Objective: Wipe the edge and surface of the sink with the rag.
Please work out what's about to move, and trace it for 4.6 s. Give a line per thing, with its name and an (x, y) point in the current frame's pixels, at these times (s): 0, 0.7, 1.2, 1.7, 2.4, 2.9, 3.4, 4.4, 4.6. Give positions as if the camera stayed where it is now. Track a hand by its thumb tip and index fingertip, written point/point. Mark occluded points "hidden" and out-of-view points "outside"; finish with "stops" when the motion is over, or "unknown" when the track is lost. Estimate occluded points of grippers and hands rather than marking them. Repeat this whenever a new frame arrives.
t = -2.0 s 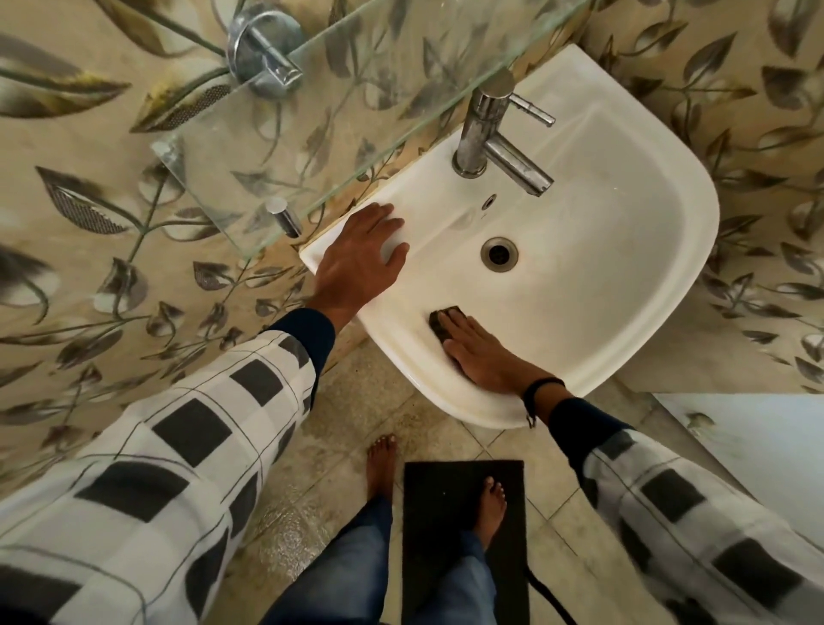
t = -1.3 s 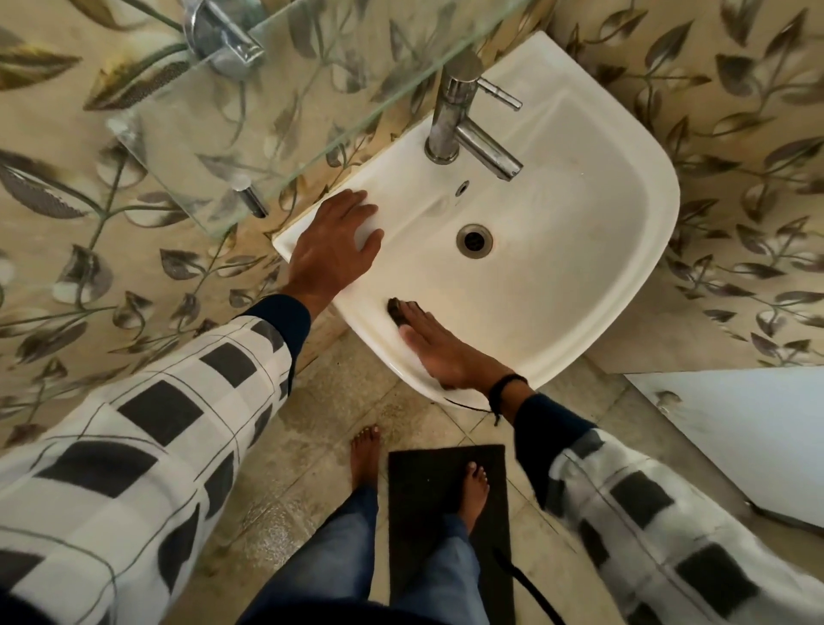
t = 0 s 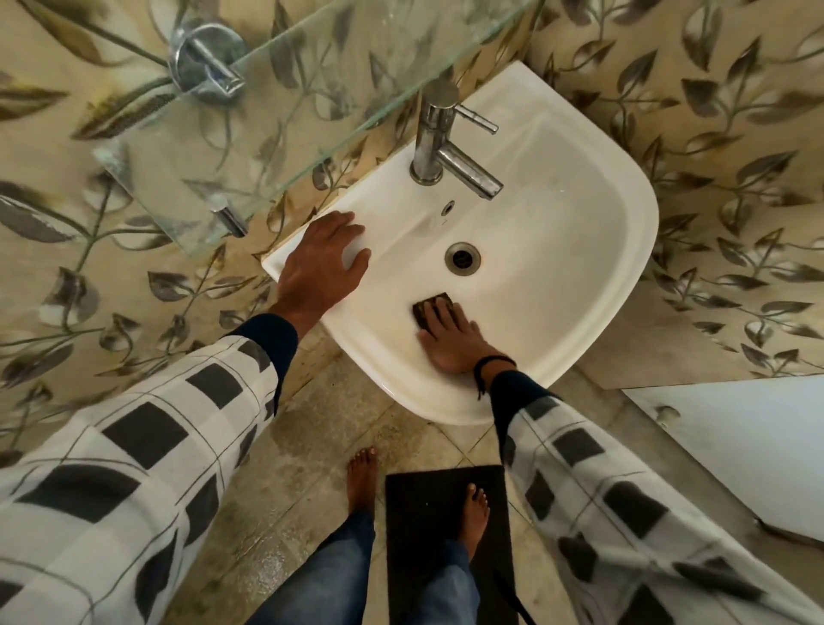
dark checkered rag: (431, 311) (436, 342) (453, 319) (478, 281) (421, 316) (417, 327) (429, 310) (455, 301) (496, 277)
left hand: (364, 253)/(356, 230) (394, 254)/(388, 226) (412, 252)/(415, 223) (412, 253)/(414, 223) (412, 252)/(412, 224) (410, 255)/(413, 224) (408, 255)/(415, 225) (411, 248)/(412, 221) (409, 248)/(411, 222)
right hand: (420, 332)/(426, 306) (439, 355)/(438, 332) (450, 337)/(450, 312) (471, 303)/(475, 275) (411, 337)/(416, 312) (407, 347)/(414, 324) (415, 331)/(426, 305) (439, 326)/(449, 296) (477, 298)/(493, 270)

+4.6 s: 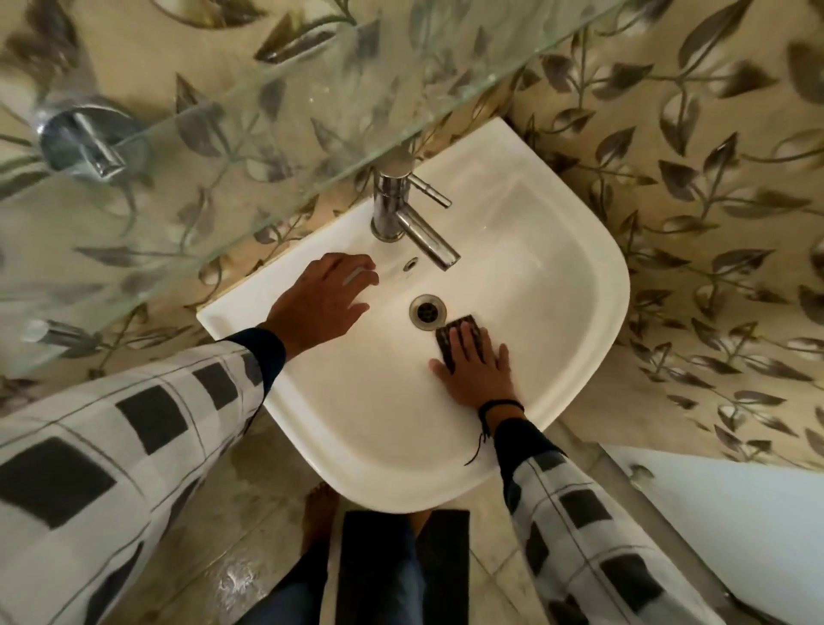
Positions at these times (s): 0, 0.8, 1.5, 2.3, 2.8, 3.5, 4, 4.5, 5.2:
dark checkered rag: (458, 338) (442, 296) (441, 302) (429, 307) (462, 308) (478, 316) (445, 348) (458, 360) (504, 318)
right hand: (435, 360)/(457, 328) (402, 318)/(441, 290) (402, 324)/(439, 293) (391, 342)/(424, 299) (426, 336)/(460, 302) (443, 344)/(481, 309) (416, 385)/(447, 338) (465, 386)/(459, 353) (509, 346)/(501, 311)

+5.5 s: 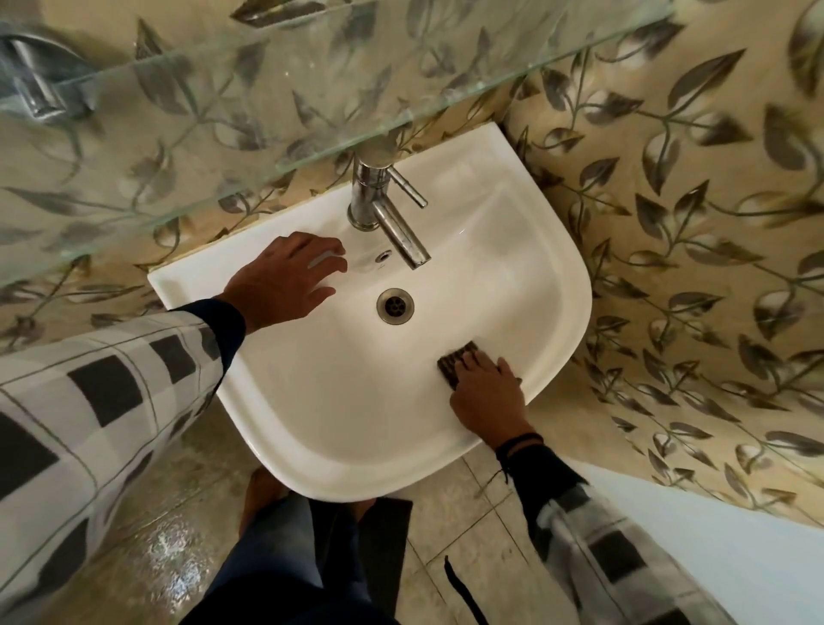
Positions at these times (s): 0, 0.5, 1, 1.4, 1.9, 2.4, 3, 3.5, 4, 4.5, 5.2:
dark checkered rag: (458, 363) (443, 361) (438, 363) (489, 322) (491, 314) (473, 313) (460, 288) (448, 250) (494, 221) (394, 291) (479, 225)
right hand: (460, 384)/(460, 354) (440, 387)/(441, 353) (438, 391)/(431, 356) (481, 360)/(483, 344) (502, 352)/(496, 344) (483, 338)/(471, 315) (475, 327)/(461, 294) (457, 295)/(443, 257) (500, 269)/(495, 224) (405, 324)/(389, 291) (487, 273)/(475, 233)

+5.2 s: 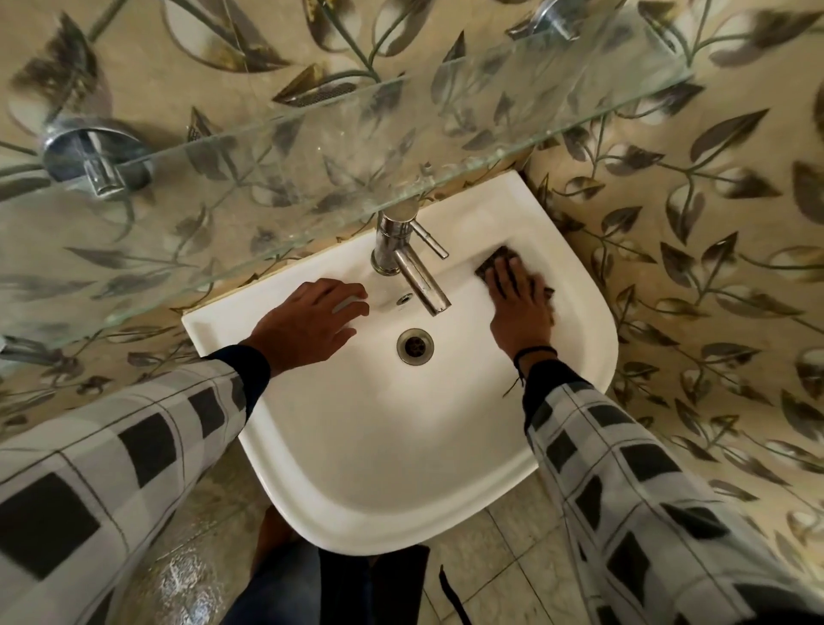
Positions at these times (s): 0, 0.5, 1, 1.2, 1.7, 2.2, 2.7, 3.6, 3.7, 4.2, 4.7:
dark checkered rag: (500, 268) (515, 261) (497, 370) (413, 395) (461, 327) (373, 346) (423, 376) (481, 399) (436, 419) (382, 380) (458, 370)
right hand: (508, 316)/(496, 276) (537, 301)/(517, 271) (494, 400)/(492, 369) (414, 434)/(408, 396) (448, 364)/(457, 327) (378, 391)/(371, 354) (404, 411)/(420, 377) (472, 424)/(481, 394) (424, 448)/(436, 415) (363, 408)/(380, 373) (483, 377)/(485, 358)

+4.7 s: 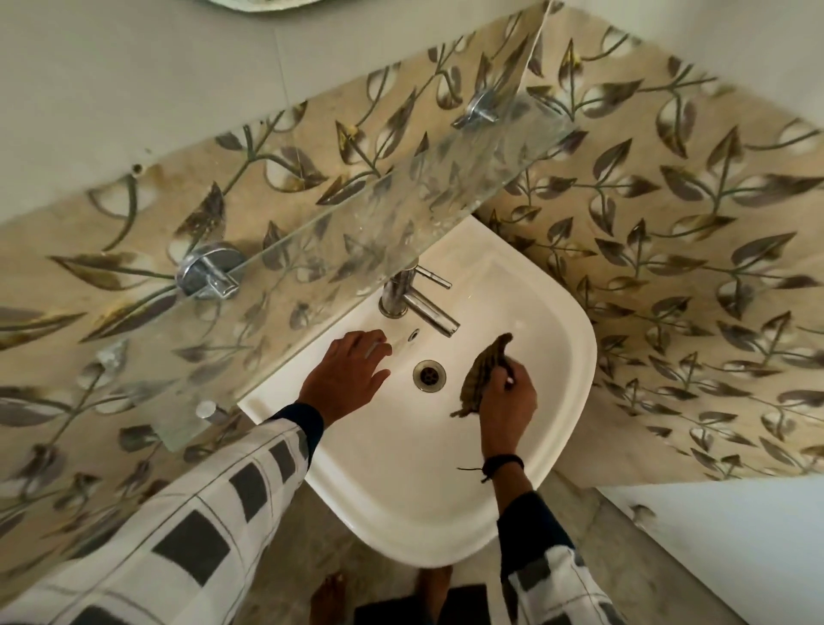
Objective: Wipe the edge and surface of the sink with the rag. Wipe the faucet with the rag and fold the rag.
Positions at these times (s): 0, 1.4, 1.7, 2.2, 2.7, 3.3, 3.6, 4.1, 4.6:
dark checkered rag: (482, 375) (417, 292) (447, 318) (425, 273) (476, 267) (453, 306) (427, 308) (464, 369) (460, 397)
left hand: (385, 372)/(383, 351) (383, 370)/(383, 352) (382, 370)/(383, 353) (381, 370)/(383, 352) (380, 369)/(383, 350) (380, 369)/(383, 351) (380, 369)/(383, 352) (382, 369)/(385, 351) (405, 379)/(404, 359)
right hand: (504, 374)/(500, 359) (421, 304)/(423, 290) (445, 331)/(438, 306) (419, 290)/(410, 265) (483, 280)/(472, 260) (450, 278)/(436, 273) (442, 342)/(416, 314) (478, 396)/(468, 397) (461, 388)/(455, 379)

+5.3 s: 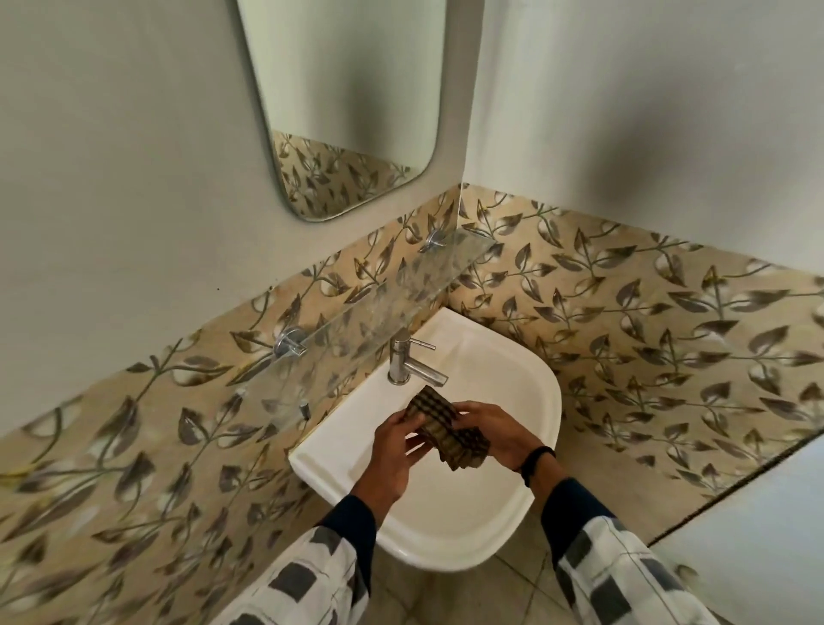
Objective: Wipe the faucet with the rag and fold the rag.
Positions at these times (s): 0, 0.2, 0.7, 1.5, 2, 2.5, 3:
dark checkered rag: (447, 428) (429, 434) (407, 475) (419, 434) (409, 385) (300, 376) (320, 356)
left hand: (423, 419)/(426, 412) (420, 423)/(423, 417) (399, 444)/(405, 443) (399, 426)/(429, 423) (382, 418)/(390, 412) (284, 389)/(282, 369) (311, 379)/(297, 368)
right hand: (454, 426)/(446, 416) (437, 427)/(440, 408) (411, 447)/(404, 450) (427, 455)/(413, 420) (425, 372)/(397, 354) (317, 392)/(296, 393) (350, 342)/(338, 343)

